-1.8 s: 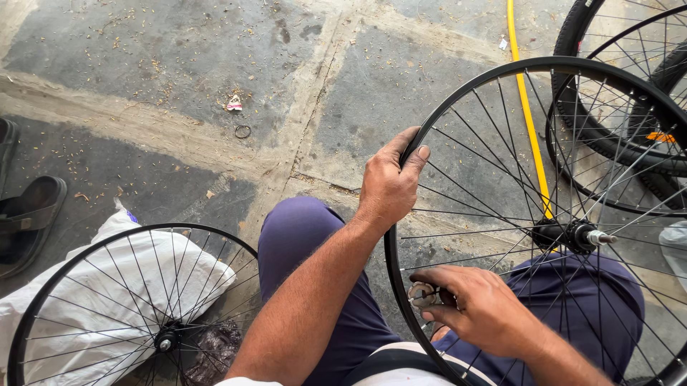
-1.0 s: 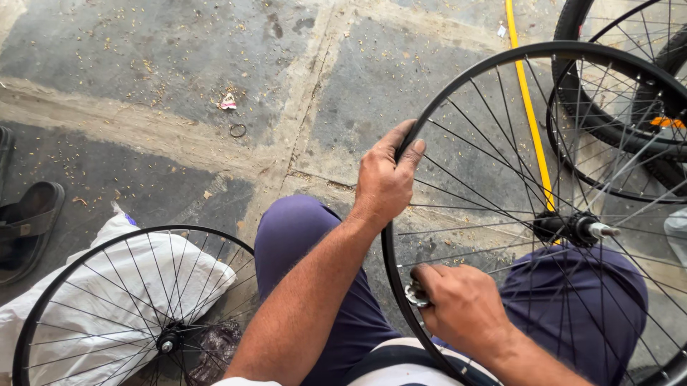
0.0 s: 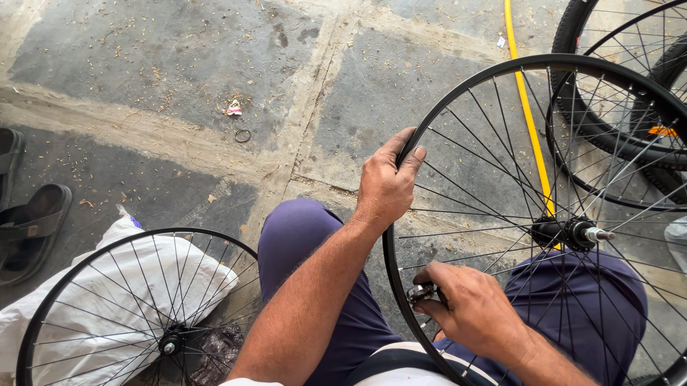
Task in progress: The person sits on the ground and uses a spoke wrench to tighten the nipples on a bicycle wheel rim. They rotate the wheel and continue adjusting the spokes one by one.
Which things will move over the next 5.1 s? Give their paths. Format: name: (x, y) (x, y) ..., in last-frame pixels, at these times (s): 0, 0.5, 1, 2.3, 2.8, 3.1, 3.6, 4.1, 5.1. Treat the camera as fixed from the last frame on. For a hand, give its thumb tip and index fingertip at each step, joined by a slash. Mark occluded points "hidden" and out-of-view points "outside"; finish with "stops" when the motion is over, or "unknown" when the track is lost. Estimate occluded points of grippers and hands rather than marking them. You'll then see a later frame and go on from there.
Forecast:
round silver spoke wrench: (422, 293) (435, 335) (456, 286) (422, 293) stops
right hand: (418, 307)/(420, 280) (445, 347)/(432, 323) (463, 305)/(467, 288) (436, 303)/(420, 266) (420, 317)/(418, 292) (425, 313)/(417, 270) (419, 311)/(424, 293) (428, 312)/(434, 286) (419, 307)/(412, 273)

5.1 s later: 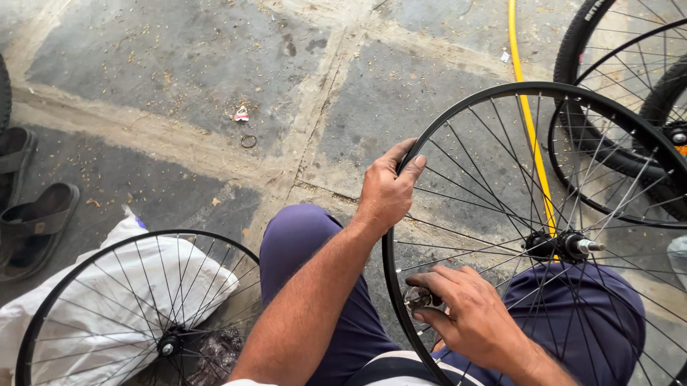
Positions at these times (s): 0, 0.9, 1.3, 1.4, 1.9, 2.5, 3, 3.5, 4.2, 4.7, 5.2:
round silver spoke wrench: (419, 298) (452, 331) (416, 311) (416, 309) (418, 314) (415, 310) stops
left hand: (423, 157)/(419, 144) (414, 154)/(410, 138) (418, 151)/(411, 133) (417, 152)/(411, 136) (417, 153)/(411, 134) (420, 150)/(411, 131) (415, 156)/(410, 140) (416, 155)/(409, 137) stops
right hand: (417, 317)/(411, 282) (464, 359)/(459, 336) (418, 313)/(415, 294) (420, 314)/(415, 293) (424, 323)/(407, 283) (428, 320)/(420, 287) (417, 332)/(410, 306) (423, 330)/(424, 302) (412, 328)/(405, 287) (426, 329)/(426, 298) (422, 325)/(414, 290)

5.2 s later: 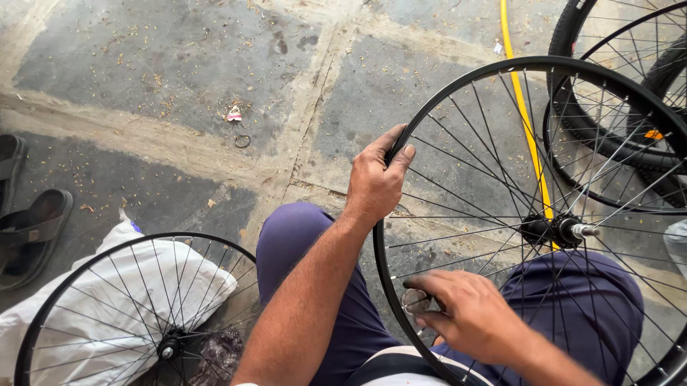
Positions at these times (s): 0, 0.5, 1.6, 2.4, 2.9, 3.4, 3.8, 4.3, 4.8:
round silver spoke wrench: (415, 301) (417, 302) (437, 290) (423, 276) (413, 280) (410, 281) stops
left hand: (412, 147)/(405, 128) (414, 143)/(405, 124) (409, 146)/(401, 128) (413, 142)/(409, 141) (404, 135)/(409, 146) stops
right hand: (422, 319)/(413, 285) (424, 322)/(428, 303) (442, 309)/(439, 292) (427, 298)/(424, 276) (428, 282)/(417, 249) (408, 305)/(403, 274) (409, 310)/(406, 293) (425, 293)/(415, 262) (406, 310)/(403, 286)

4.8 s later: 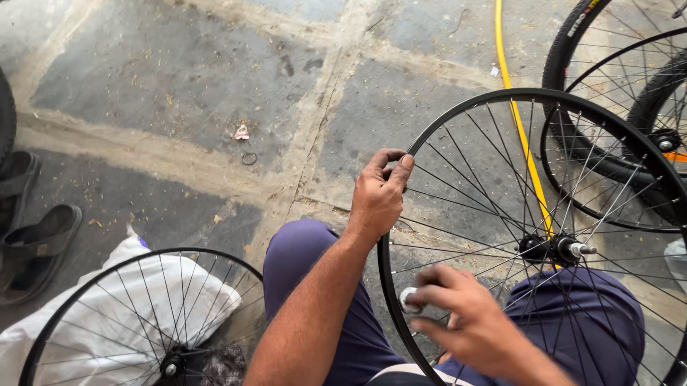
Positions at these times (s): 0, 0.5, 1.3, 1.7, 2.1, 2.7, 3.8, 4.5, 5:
round silver spoke wrench: (411, 299) (414, 300) (415, 301) (412, 298) (426, 337) (466, 312) (418, 305) stops
left hand: (409, 158)/(409, 161) (411, 157)/(410, 161) (412, 158)/(411, 160) (414, 159)/(413, 161) (426, 155)/(415, 142) (406, 162)/(404, 148) (415, 167)/(412, 154) stops
right hand: (411, 327)/(407, 303) (411, 315)/(419, 285) (416, 320)/(406, 284) (411, 326)/(415, 300) (432, 364)/(427, 341) (470, 334)/(466, 312) (417, 315)/(416, 278) (418, 318)/(423, 288) (427, 319)/(418, 281)

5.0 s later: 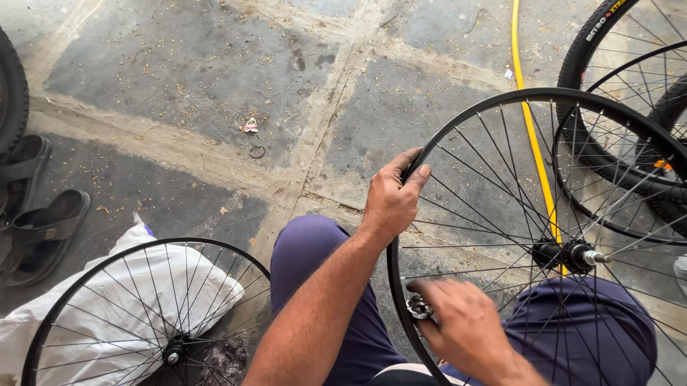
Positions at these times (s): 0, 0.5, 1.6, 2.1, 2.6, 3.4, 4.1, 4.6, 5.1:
round silver spoke wrench: (420, 307) (420, 306) (416, 305) (415, 304) (416, 303) (417, 307) (413, 305) (429, 348) (448, 285)
right hand: (430, 321)/(423, 282) (420, 335)/(412, 311) (420, 327)/(420, 314) (426, 325)/(428, 313) (420, 324)/(414, 287) (420, 324)/(411, 282) (411, 319)/(409, 291) (429, 358)/(431, 340) (452, 307)/(455, 288)

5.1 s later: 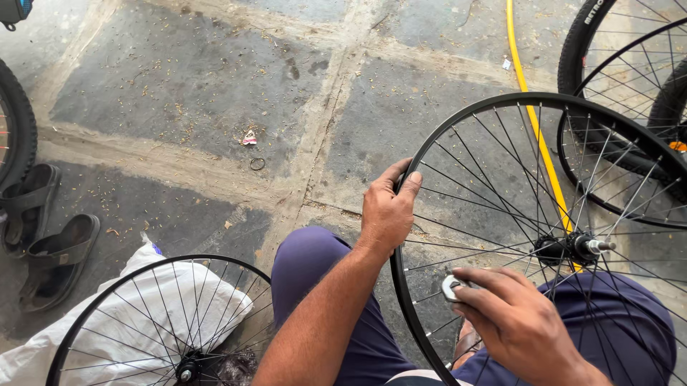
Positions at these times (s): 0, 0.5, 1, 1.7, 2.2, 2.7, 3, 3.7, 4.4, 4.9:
round silver spoke wrench: (454, 288) (428, 299) (420, 294) (424, 293) (424, 299) (422, 297) (424, 297) stops
left hand: (417, 174)/(413, 164) (399, 163)/(410, 167) (401, 166)/(416, 172) (402, 162)/(415, 165) (402, 160)/(417, 172) (407, 161)/(416, 167) (407, 161)/(414, 169) (413, 166)/(412, 162) stops
right hand: (459, 312)/(461, 292) (436, 311)/(438, 297) (436, 315)/(429, 302) (428, 319)/(422, 278) (421, 317)/(419, 304) (431, 310)/(427, 275) (429, 311)/(430, 281) (431, 321)/(434, 307) (423, 315)/(416, 274) (420, 309)/(419, 281)

